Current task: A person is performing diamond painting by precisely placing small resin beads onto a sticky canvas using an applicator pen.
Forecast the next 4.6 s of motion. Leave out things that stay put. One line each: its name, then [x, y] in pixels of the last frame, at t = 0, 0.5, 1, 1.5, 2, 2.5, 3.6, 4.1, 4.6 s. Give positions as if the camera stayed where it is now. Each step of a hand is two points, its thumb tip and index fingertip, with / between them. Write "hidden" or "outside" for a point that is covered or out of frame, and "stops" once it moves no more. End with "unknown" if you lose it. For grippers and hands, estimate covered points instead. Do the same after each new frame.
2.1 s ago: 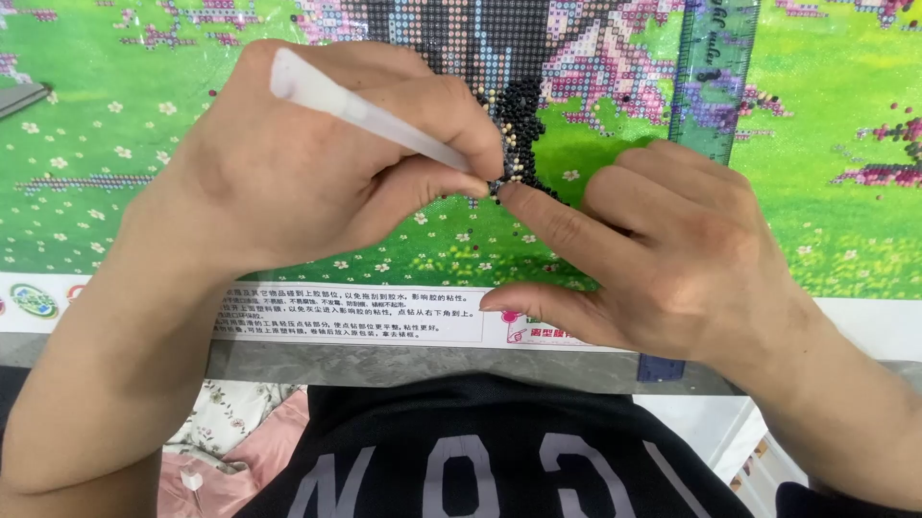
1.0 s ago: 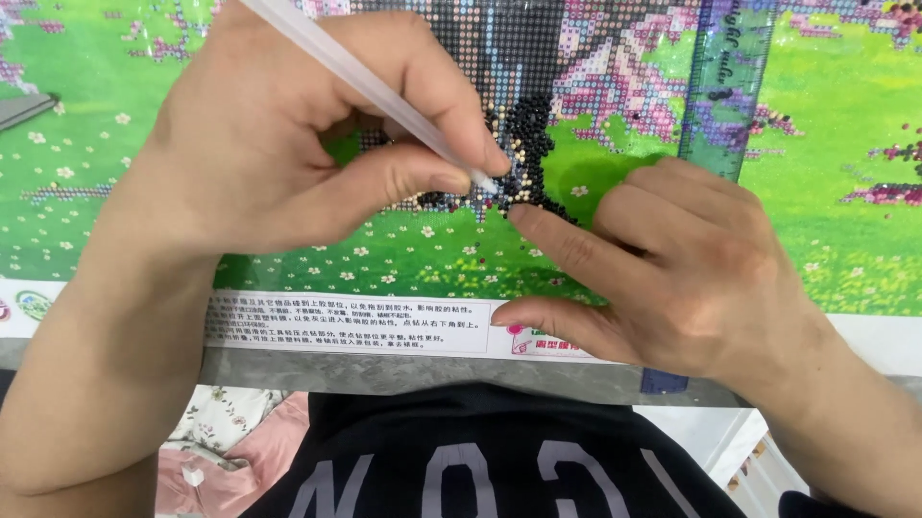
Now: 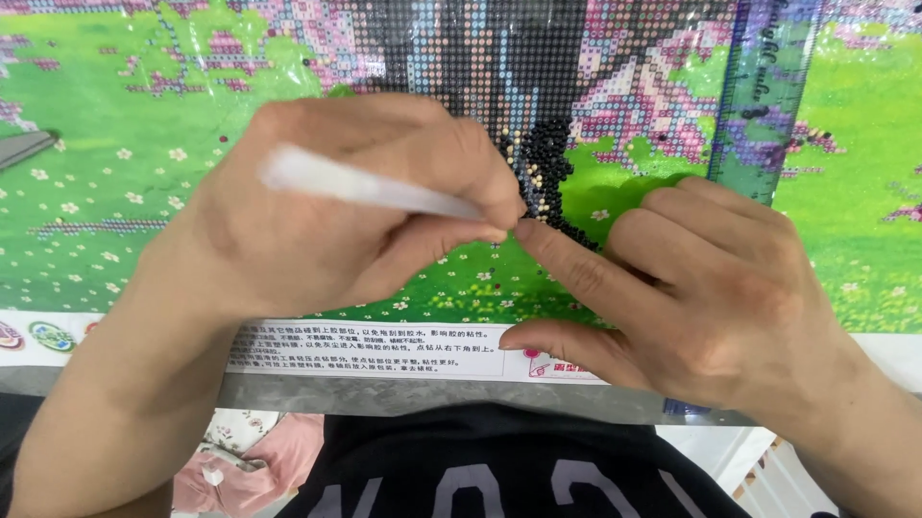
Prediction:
translucent white applicator pen: [386, 193] [383, 130] [456, 144] [460, 141] [357, 366] [368, 352] [452, 342] [334, 224] [305, 243]
left hand: [506, 215]/[500, 208] [499, 206]/[488, 201] [506, 216]/[500, 202] [504, 214]/[499, 205] [482, 311]/[485, 307] [468, 299]/[471, 291] [480, 295]/[493, 294] [436, 276]/[440, 250] [437, 297]/[417, 258]
right hand: [501, 346]/[527, 234] [502, 357]/[527, 233] [507, 367]/[527, 239] [508, 363]/[529, 240] [493, 392]/[515, 280] [496, 394]/[517, 277] unknown

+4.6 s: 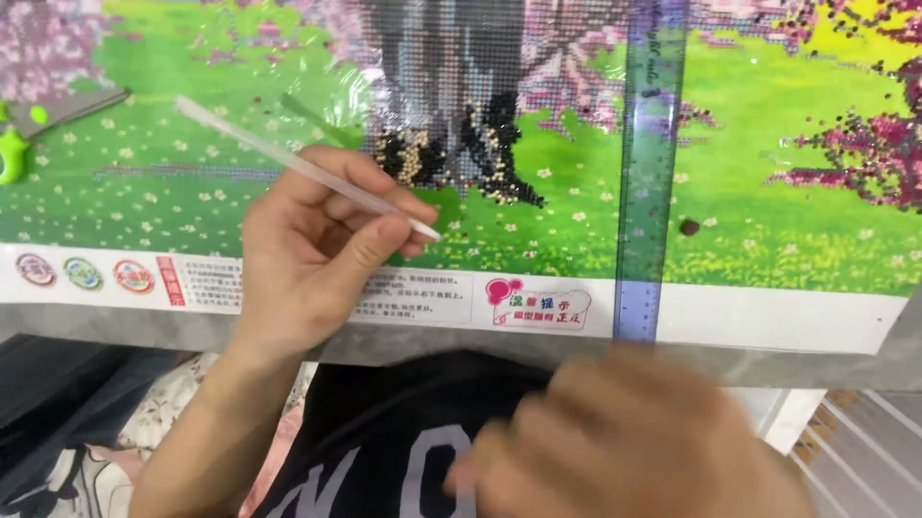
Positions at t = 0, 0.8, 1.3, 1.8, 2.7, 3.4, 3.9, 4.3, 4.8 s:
translucent white applicator pen: [311, 171] [247, 199] [287, 233] [354, 200] [309, 188] [425, 259] [448, 284] [311, 153] [434, 266]
small dark red wax ball: [690, 227] [690, 227] hidden hidden hidden [728, 105] [706, 109] [714, 108] [700, 113]
left hand: [409, 223]/[395, 193] [344, 214]/[357, 200] [433, 261]/[452, 237] [511, 230]/[510, 208] [416, 234]/[438, 219] [482, 238]/[489, 231] [490, 233]/[501, 236] [411, 186]/[412, 174] [492, 251]/[491, 249]
right hand: [454, 446]/[505, 478] outside/[921, 138] [665, 197]/[663, 205] [593, 239]/[603, 196] [780, 120]/[721, 119] [763, 94]/[688, 120] [750, 82]/[671, 121] [761, 78]/[675, 119] [743, 90]/[661, 122]

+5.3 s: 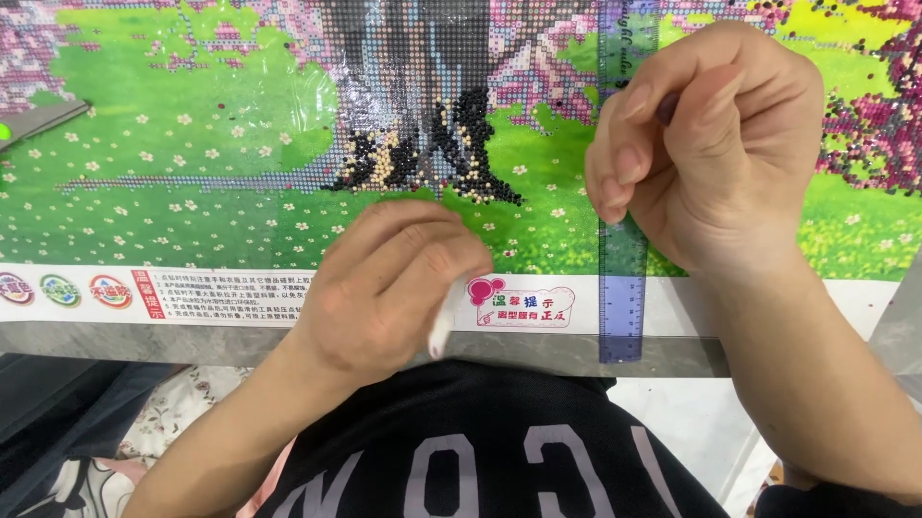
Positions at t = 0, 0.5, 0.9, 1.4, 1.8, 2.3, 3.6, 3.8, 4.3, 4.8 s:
translucent white applicator pen: [448, 309] [411, 300] [432, 314] [464, 357] [159, 188] [287, 186] [410, 273] [393, 292] [357, 365] [458, 255]
small dark red wax ball: [668, 107] [660, 107] [660, 106] [656, 104] [680, 76] hidden hidden hidden [612, 345] [666, 290]
left hand: [495, 267]/[482, 253] [464, 266]/[473, 262] [479, 265]/[479, 260] [492, 275]/[484, 272] [294, 232]/[389, 200] [407, 231]/[373, 192] [467, 317]/[451, 266] [476, 340]/[440, 288] [535, 391]/[491, 368] [465, 266]/[475, 246]
right hand: [708, 80]/[637, 114] [696, 85]/[627, 112] [698, 81]/[634, 108] [694, 83]/[632, 104] [718, 53]/[651, 83] [573, 258]/[564, 196] [619, 410]/[624, 359] [619, 415]/[622, 356] [598, 397]/[611, 329] [719, 331]/[689, 283]

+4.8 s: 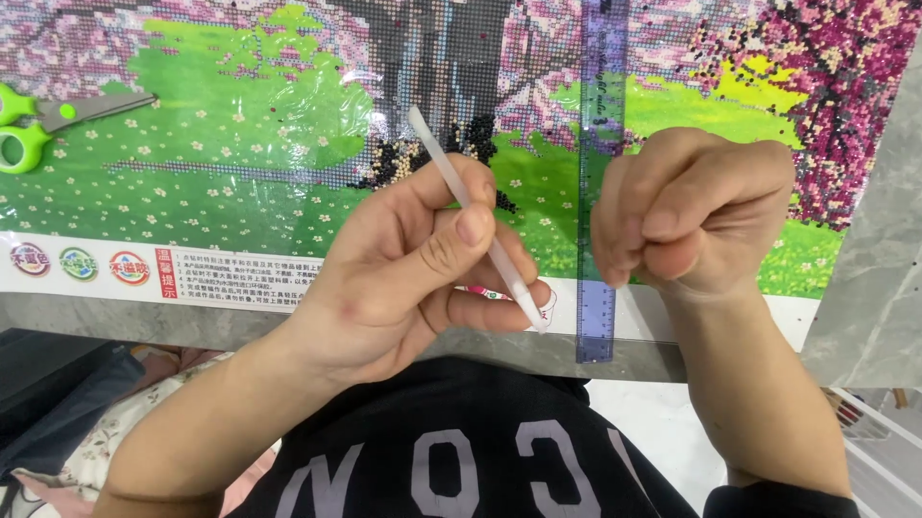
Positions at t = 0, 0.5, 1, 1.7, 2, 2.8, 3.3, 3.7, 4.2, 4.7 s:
translucent white applicator pen: [477, 219] [377, 245] [427, 284] [434, 240] [393, 188] [418, 266] [434, 286] [428, 291] [438, 294] [315, 229]
small dark red wax ball: [631, 255] [672, 212] [715, 167] [703, 161] [709, 166] [703, 165] stops
left hand: [483, 225]/[489, 216] [444, 248]/[431, 228] [476, 258]/[469, 245] [485, 244]/[472, 234] [443, 220]/[436, 207] [472, 257]/[465, 246] [486, 267]/[477, 251] [473, 264]/[476, 258] [482, 268]/[484, 259] [389, 206]/[378, 203]
right hand: [666, 263]/[646, 235] [754, 191]/[653, 221] [725, 143]/[679, 179] [728, 145]/[663, 179] [736, 154]/[665, 179] [726, 163]/[663, 178] [732, 173]/[655, 179] [731, 167]/[661, 177] stops

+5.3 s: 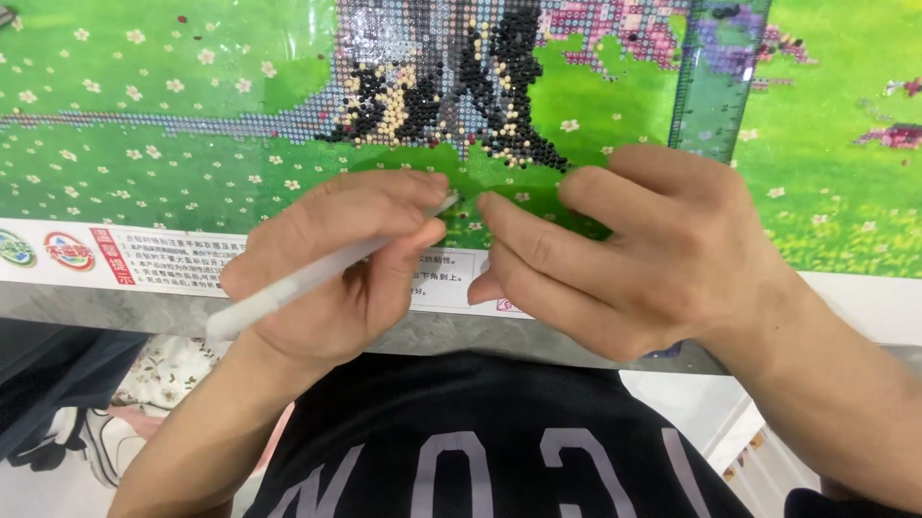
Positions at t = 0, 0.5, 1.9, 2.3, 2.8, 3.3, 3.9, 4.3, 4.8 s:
translucent white applicator pen: [334, 263] [349, 279] [256, 149] [318, 194] [318, 184] [259, 156] [198, 294] [261, 510] [411, 333]
left hand: [432, 229]/[421, 218] [435, 232]/[425, 219] [370, 182]/[374, 171] [409, 198]/[408, 191] [415, 190]/[407, 186] [380, 177]/[369, 160] [380, 321]/[350, 328] outside/[463, 507] [547, 430]/[510, 368]
right hand: [463, 286]/[521, 239] [448, 279]/[508, 236] [520, 273]/[545, 220] [462, 294]/[511, 256] [460, 290]/[517, 249] [473, 302]/[527, 254] [571, 391]/[604, 329] [582, 457]/[617, 367] [600, 511]/[658, 418]

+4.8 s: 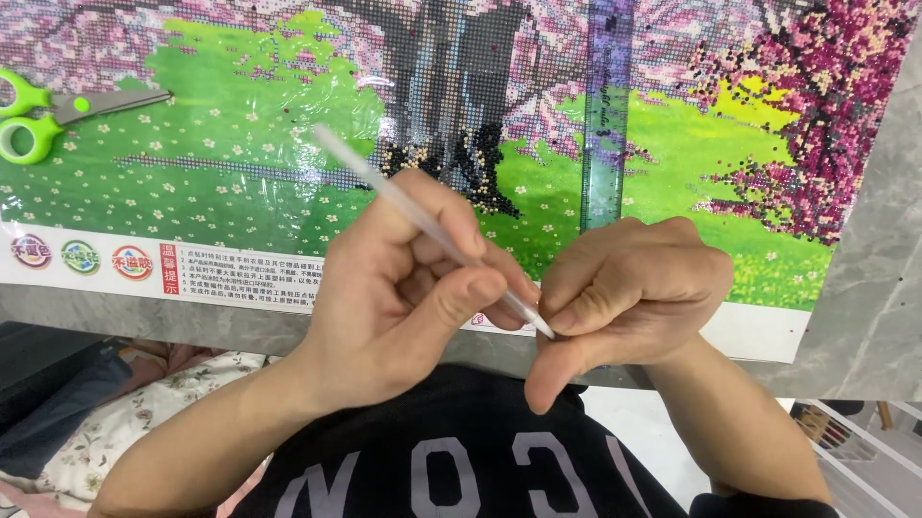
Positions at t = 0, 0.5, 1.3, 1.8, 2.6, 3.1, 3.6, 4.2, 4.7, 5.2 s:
translucent white applicator pen: [435, 232] [483, 239] outside [424, 6] outside outside [286, 4] [290, 4] outside outside
small dark red wax ball: hidden hidden [730, 251] [761, 202] hidden hidden hidden hidden hidden hidden
left hand: [500, 279]/[482, 258] [497, 251]/[502, 241] [493, 0]/[504, 10] [502, 41]/[509, 38] outside [280, 27]/[310, 21] [297, 40]/[324, 38] [299, 40]/[324, 36] [314, 44]/[328, 33] outside
right hand: [538, 399]/[568, 328] [535, 363]/[580, 306] [705, 296]/[739, 247] [752, 239]/[779, 189] outside outside outside outside outside outside

